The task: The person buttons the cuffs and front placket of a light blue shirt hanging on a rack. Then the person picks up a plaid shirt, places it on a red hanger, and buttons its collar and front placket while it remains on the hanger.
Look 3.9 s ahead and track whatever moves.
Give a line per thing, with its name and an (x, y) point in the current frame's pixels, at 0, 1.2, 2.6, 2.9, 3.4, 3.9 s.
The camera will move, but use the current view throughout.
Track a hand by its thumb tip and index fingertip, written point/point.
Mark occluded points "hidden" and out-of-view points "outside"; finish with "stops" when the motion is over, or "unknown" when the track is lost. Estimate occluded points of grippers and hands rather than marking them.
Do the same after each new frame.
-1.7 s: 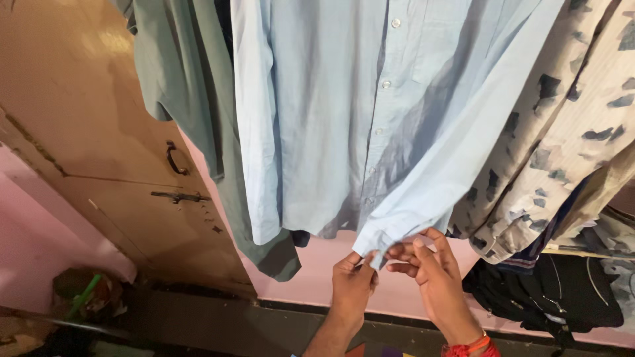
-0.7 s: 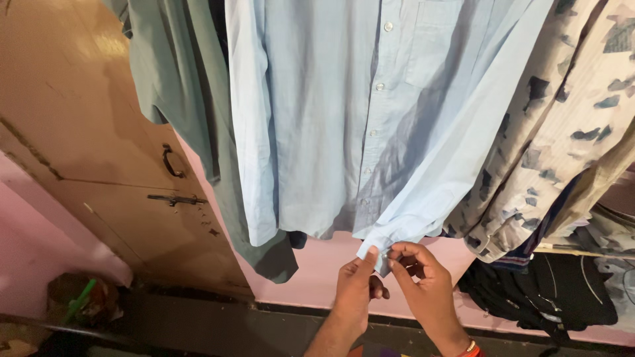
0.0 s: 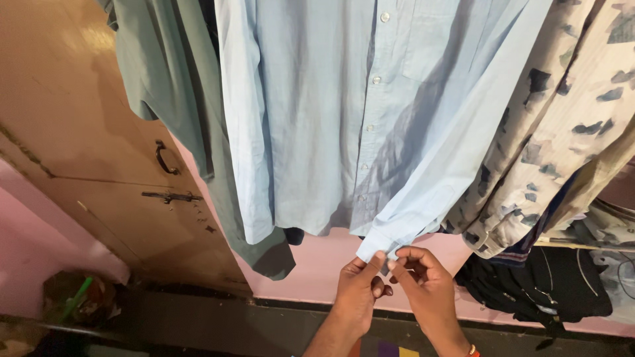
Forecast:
light blue shirt: (357, 115) (356, 115) (365, 114) (367, 114) (373, 114) (375, 113)
left hand: (381, 253)/(388, 257) (376, 250)/(383, 251) (375, 251)/(378, 250) (374, 252)/(379, 245) (375, 250)/(383, 251) (372, 257)/(380, 258)
right hand: (392, 265)/(396, 256) (397, 255)/(397, 253) (388, 258)/(388, 243) stops

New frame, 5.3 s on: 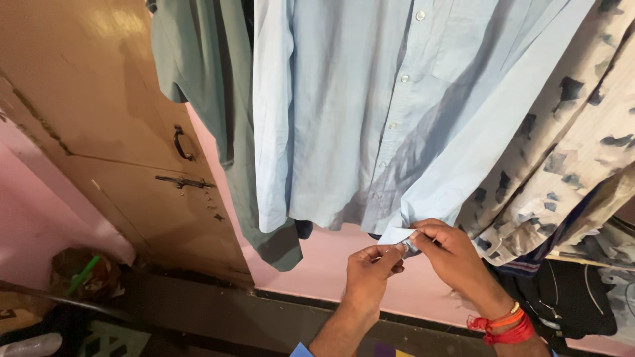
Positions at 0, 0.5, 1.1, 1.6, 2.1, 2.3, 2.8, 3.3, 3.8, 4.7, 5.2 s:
left hand: (401, 247)/(403, 256) (397, 244)/(399, 254) (384, 243)/(390, 249) (383, 252)/(387, 249) (387, 235)/(383, 254) (386, 239)/(390, 246) (386, 240)/(393, 240) (381, 236)/(390, 233) (377, 232)/(388, 230) (383, 229)/(393, 227) (382, 228)/(396, 230)
right hand: (415, 236)/(412, 238) (411, 236)/(411, 237) (410, 232)/(399, 242) (394, 251)/(392, 240) (402, 248)/(402, 237) (397, 250)/(395, 238) (408, 245)/(405, 242) (395, 248)/(401, 246) (395, 246)/(400, 244) (396, 242)/(403, 239) (399, 240)/(405, 239)

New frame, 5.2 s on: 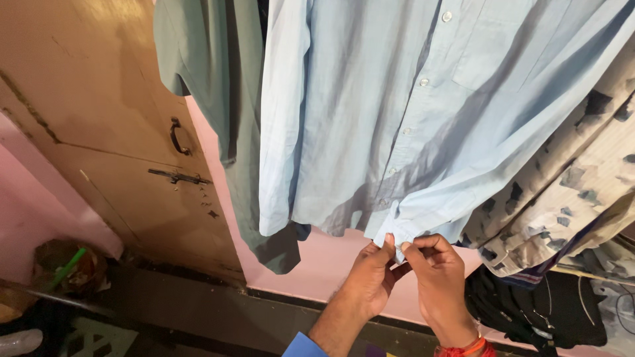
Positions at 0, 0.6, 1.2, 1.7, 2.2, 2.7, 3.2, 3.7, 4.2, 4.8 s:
left hand: (391, 234)/(404, 236) (397, 234)/(406, 236) (403, 237)/(410, 235) (398, 239)/(412, 242) (399, 240)/(410, 240) (398, 243)/(410, 248) (410, 248)/(414, 253) (405, 248)/(412, 248) (404, 248)/(412, 245) (413, 253)/(422, 253)
right hand: (407, 247)/(414, 245) (411, 247)/(417, 246) (415, 247)/(423, 250) (412, 250)/(417, 251) (414, 250)/(423, 249) (412, 254)/(420, 252) (422, 247)/(428, 245) (416, 248)/(424, 245) (417, 249)/(412, 252) (423, 243)/(420, 259)

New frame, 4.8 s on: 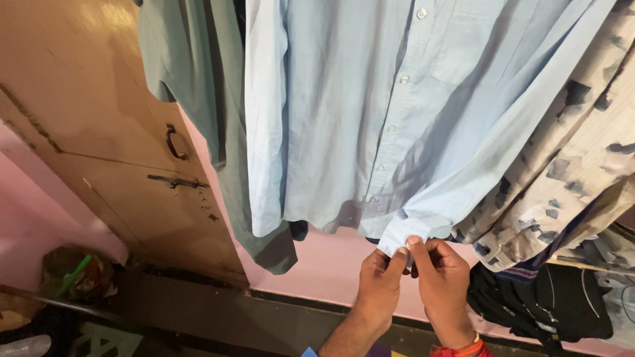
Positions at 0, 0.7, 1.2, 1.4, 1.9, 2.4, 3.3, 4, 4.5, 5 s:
light blue shirt: (390, 109) (392, 109) (386, 110) (384, 110) (383, 112) (383, 112) (380, 116) stops
left hand: (405, 250)/(414, 250) (384, 244)/(390, 241) (398, 255)/(401, 252) (395, 257)/(394, 248) (403, 276)/(389, 240) (398, 276)/(383, 244) (401, 278)/(386, 252) (404, 280)/(395, 252) (414, 285)/(411, 275) (422, 290)/(410, 266)
right hand: (415, 240)/(413, 256) (410, 246)/(410, 238) (400, 267)/(409, 250) (421, 260)/(421, 247) (414, 249)/(414, 245) (422, 245)/(433, 244) (418, 252)/(429, 222) (415, 269)/(410, 253) (432, 255)/(429, 248) (430, 254)/(432, 245)

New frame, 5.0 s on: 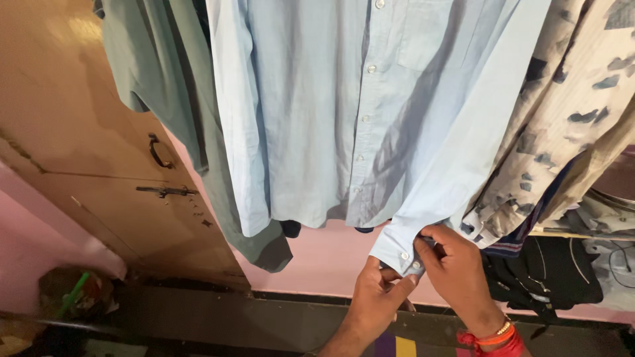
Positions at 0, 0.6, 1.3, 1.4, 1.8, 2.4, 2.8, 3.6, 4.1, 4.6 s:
light blue shirt: (359, 109) (361, 109) (361, 112) (361, 113) (367, 116) (371, 125) (377, 121) (373, 130) (371, 132) (366, 139)
left hand: (413, 278)/(402, 255) (406, 281)/(400, 247) (391, 303)/(392, 267) (391, 306)/(390, 267) (375, 293)/(380, 269) (352, 266)/(358, 255) (303, 241)/(301, 225) (298, 266)/(302, 247) (264, 255)/(260, 240) (261, 242)/(276, 238)
right hand: (419, 242)/(421, 233) (437, 234)/(439, 226) (438, 228)/(457, 209) (426, 242)/(437, 221) (426, 245)/(425, 250) (461, 234)/(469, 253) (412, 246)/(414, 250) (298, 212)/(297, 214) (322, 216)/(318, 214) (310, 224)/(311, 215)

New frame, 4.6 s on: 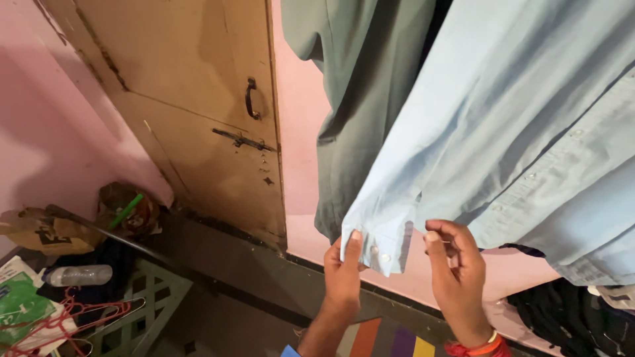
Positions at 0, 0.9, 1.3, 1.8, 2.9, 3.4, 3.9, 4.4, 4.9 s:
light blue shirt: (521, 149) (519, 139) stops
left hand: (355, 236)/(369, 234) (371, 256)/(365, 256) (382, 253)/(384, 252) (381, 253)/(379, 241) (387, 255)/(380, 241) (382, 252)/(375, 237) (380, 251)/(381, 238) (382, 249)/(384, 253) (374, 242)/(381, 249)
right hand: (432, 235)/(431, 223) (396, 248)/(396, 243) (391, 253)/(391, 238) (396, 254)/(394, 248) (398, 251)/(400, 244) (398, 251)/(399, 241) (395, 252)/(397, 244) (387, 249)/(393, 239) (381, 252)/(382, 242)

